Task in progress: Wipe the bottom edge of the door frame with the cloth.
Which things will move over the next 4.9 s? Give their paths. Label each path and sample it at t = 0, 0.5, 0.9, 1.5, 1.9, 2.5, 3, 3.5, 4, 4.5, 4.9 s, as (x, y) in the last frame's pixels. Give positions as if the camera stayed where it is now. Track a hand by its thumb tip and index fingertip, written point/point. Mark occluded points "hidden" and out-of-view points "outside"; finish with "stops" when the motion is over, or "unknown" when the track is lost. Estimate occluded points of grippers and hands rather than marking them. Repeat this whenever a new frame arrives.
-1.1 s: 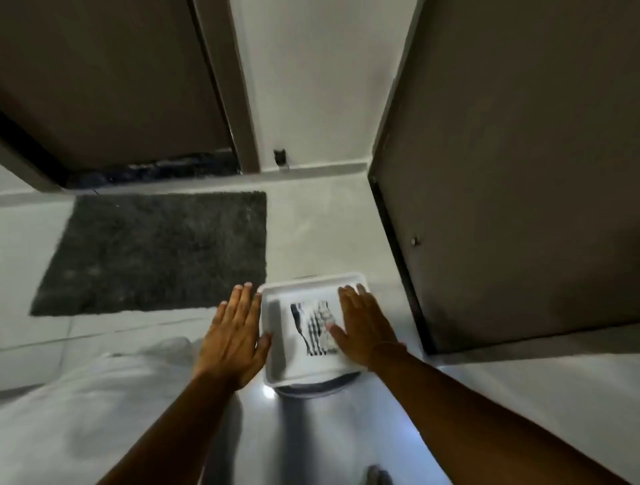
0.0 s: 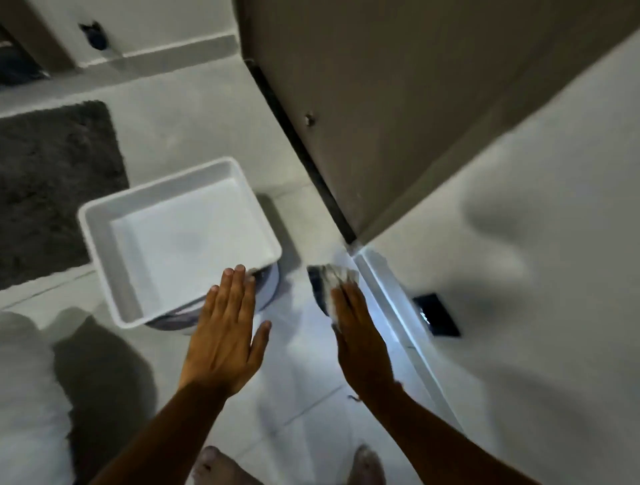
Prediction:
white and dark checked cloth: (331, 287) (402, 378) (378, 324) (379, 328) (364, 300) (371, 312) (355, 287) (379, 328) (397, 359) (366, 308) (391, 348)
left hand: (267, 321)/(249, 277) (333, 363)/(324, 336) (330, 356)/(317, 326) (334, 349)/(320, 317) (331, 334)/(313, 304) (326, 328)/(309, 297) (331, 328)/(313, 298) (345, 357)/(329, 321) (344, 355)/(327, 319) (349, 354)/(330, 317) (358, 373)/(341, 333)
right hand: (337, 322)/(338, 289) (403, 402)/(405, 380) (379, 345)/(378, 321) (380, 346)/(381, 326) (368, 319)/(367, 299) (373, 334)/(372, 314) (360, 302)/(358, 285) (378, 350)/(383, 332) (390, 377)/(396, 356) (372, 327)/(371, 305) (398, 372)/(393, 349)

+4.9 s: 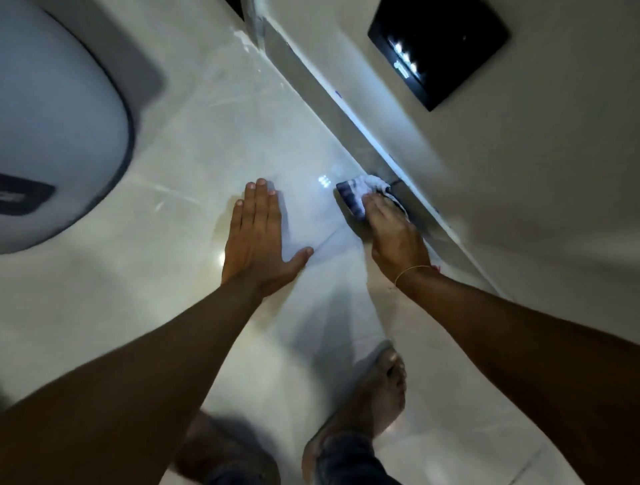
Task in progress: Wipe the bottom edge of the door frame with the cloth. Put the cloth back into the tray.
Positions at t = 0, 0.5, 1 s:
white and dark checked cloth: (365, 197) outside outside
right hand: (382, 231)/(368, 198) outside outside

